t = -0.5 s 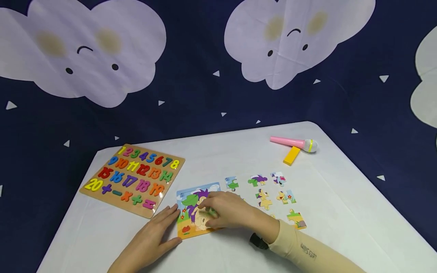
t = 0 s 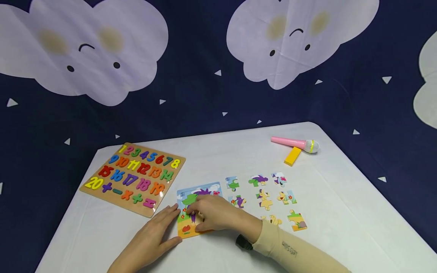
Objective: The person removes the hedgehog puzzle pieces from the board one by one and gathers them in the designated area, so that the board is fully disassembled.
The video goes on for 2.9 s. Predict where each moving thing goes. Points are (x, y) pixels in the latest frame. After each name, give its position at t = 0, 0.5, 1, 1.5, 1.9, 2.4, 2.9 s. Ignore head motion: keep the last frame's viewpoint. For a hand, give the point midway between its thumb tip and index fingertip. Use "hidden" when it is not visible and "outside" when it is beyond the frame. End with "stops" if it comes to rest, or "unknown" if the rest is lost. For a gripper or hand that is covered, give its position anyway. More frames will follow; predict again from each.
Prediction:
yellow jigsaw piece with red apples: (186, 227) (186, 227) (187, 227) (187, 227) (187, 227) (188, 226) (210, 218)
right hand: (191, 223) (189, 226) (188, 225) (188, 225) (189, 226) (190, 225) (210, 214)

